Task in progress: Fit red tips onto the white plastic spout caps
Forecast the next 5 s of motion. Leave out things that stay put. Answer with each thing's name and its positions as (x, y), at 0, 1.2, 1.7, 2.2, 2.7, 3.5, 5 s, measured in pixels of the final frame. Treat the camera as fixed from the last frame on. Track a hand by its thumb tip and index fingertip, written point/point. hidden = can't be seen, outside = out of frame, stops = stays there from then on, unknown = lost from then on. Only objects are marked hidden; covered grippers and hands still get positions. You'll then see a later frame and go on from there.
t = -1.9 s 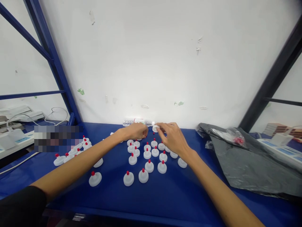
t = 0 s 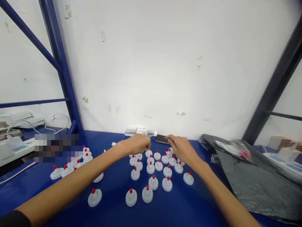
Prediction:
white plastic spout cap: hidden (146, 144) (152, 141) (157, 139) (158, 139) (163, 153) (163, 153)
white plastic spout cap: hidden hidden hidden hidden hidden (145, 144) (161, 140)
left hand: (146, 149)/(148, 153) (141, 145)/(142, 146) (154, 142)/(154, 140) (160, 143)/(160, 141) (160, 141)/(160, 139) (143, 146)/(145, 142) (147, 140)/(150, 141)
right hand: (169, 140)/(165, 139) (167, 150)/(165, 154) (165, 142)/(162, 141) (163, 138)/(162, 138) (161, 136)/(162, 136) (162, 144)/(161, 147) (160, 143)/(158, 137)

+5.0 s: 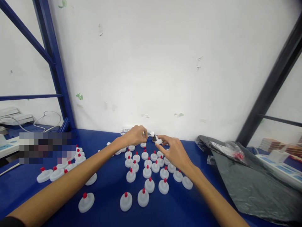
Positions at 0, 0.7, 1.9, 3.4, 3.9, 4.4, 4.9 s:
white plastic spout cap: (159, 141) (157, 143) (151, 152) stops
white plastic spout cap: (143, 144) (143, 144) (143, 144) (162, 142) (161, 143) (161, 142) (145, 144)
small red tip: hidden (156, 138) (151, 148) stops
left hand: (145, 141)/(147, 141) (158, 138)/(159, 137) (142, 140)/(145, 143) (147, 142)/(146, 143) (159, 136)/(158, 138) (160, 136)/(161, 138) (146, 141)/(148, 142)
right hand: (158, 144)/(156, 137) (156, 145)/(156, 134) (161, 141)/(157, 137) (158, 146)/(157, 138) (157, 145)/(157, 132) (157, 144)/(158, 133) (161, 139)/(160, 131)

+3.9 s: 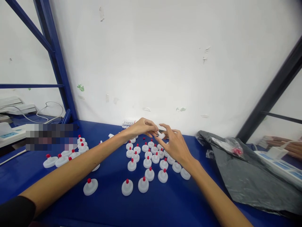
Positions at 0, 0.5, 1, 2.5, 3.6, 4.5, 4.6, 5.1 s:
white plastic spout cap: (161, 136) (162, 135) (145, 136) (146, 144) stops
white plastic spout cap: hidden hidden hidden hidden hidden (159, 134) (159, 134) (152, 128)
small red tip: (157, 132) hidden hidden (146, 140) stops
small red tip: hidden hidden hidden hidden hidden (156, 131) (156, 131) (150, 124)
left hand: (160, 130)/(159, 131) (161, 129)/(162, 131) (147, 134)/(148, 135) (136, 140)/(140, 142) (133, 136)/(135, 136) (155, 131)/(157, 131) (156, 131)/(157, 131) (150, 126)/(152, 129)
right hand: (158, 138)/(158, 126) (157, 136)/(159, 126) (161, 132)/(161, 124) (161, 134)/(158, 129) (161, 134)/(157, 133) (157, 138)/(156, 129) (157, 138)/(156, 129) (157, 137)/(159, 123)

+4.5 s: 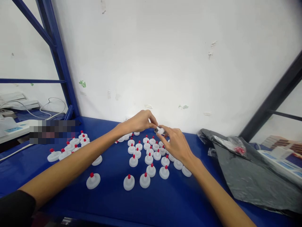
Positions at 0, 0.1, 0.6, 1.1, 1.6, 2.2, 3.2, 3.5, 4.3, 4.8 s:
white plastic spout cap: (160, 131) (161, 131) (154, 125) (143, 138) stops
white plastic spout cap: hidden hidden hidden hidden hidden (151, 129) (162, 134) (162, 134) (164, 133) (164, 132)
small red tip: (158, 127) (158, 128) (151, 121) (146, 128) (141, 135) stops
left hand: (157, 127)/(159, 128) (157, 127)/(159, 128) (151, 123)/(153, 126) (138, 134)/(141, 137) (146, 130)/(143, 130) (148, 126)/(149, 127) unknown
right hand: (158, 135)/(158, 126) (159, 135)/(158, 126) (159, 133)/(161, 120) (163, 134)/(159, 124) (162, 134)/(158, 125) (158, 134)/(158, 124) (159, 134)/(158, 133) (158, 134)/(158, 133) (157, 133)/(160, 133) (157, 132)/(161, 131)

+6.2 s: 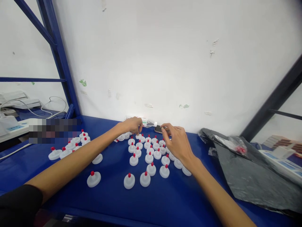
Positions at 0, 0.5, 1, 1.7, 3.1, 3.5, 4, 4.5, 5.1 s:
white plastic spout cap: hidden hidden (136, 124) (160, 133) stops
small red tip: (144, 130) (136, 132) stops
left hand: (136, 136)/(139, 133) (139, 131)/(137, 128) (137, 124)/(137, 122) (125, 136)/(125, 135) unknown
right hand: (163, 130)/(160, 128) (163, 131)/(160, 130) (161, 131)/(159, 128) (156, 134)/(158, 129) (156, 135)/(156, 131) (155, 136)/(156, 131) (157, 137)/(155, 128) (156, 136)/(155, 127) (154, 138)/(154, 128)

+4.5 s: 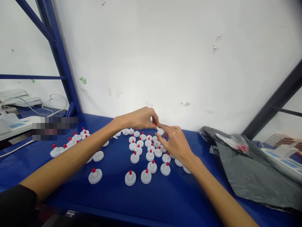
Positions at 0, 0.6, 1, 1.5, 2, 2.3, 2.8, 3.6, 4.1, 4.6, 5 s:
white plastic spout cap: (160, 131) (160, 132) (149, 145) (146, 147) (146, 148) (145, 148) (143, 150) stops
white plastic spout cap: hidden hidden hidden hidden hidden hidden hidden hidden hidden (135, 122) (159, 133)
small red tip: (158, 127) (158, 128) hidden hidden hidden hidden hidden (143, 145) stops
left hand: (156, 128)/(159, 129) (158, 130)/(160, 132) (147, 140)/(149, 143) (144, 143)/(147, 146) (143, 144)/(145, 147) (141, 144)/(144, 146) (141, 148)/(143, 148) (148, 148)/(144, 145) (128, 129)/(130, 125) (130, 126)/(133, 124) (158, 126)/(156, 129)
right hand: (157, 134)/(156, 125) (155, 135)/(155, 126) (161, 133)/(157, 122) (161, 134)/(155, 127) (161, 134)/(155, 128) (161, 134)/(155, 128) (161, 134)/(155, 128) (160, 134)/(155, 130) (160, 134)/(155, 131) (160, 134)/(155, 131) (153, 135)/(155, 126)

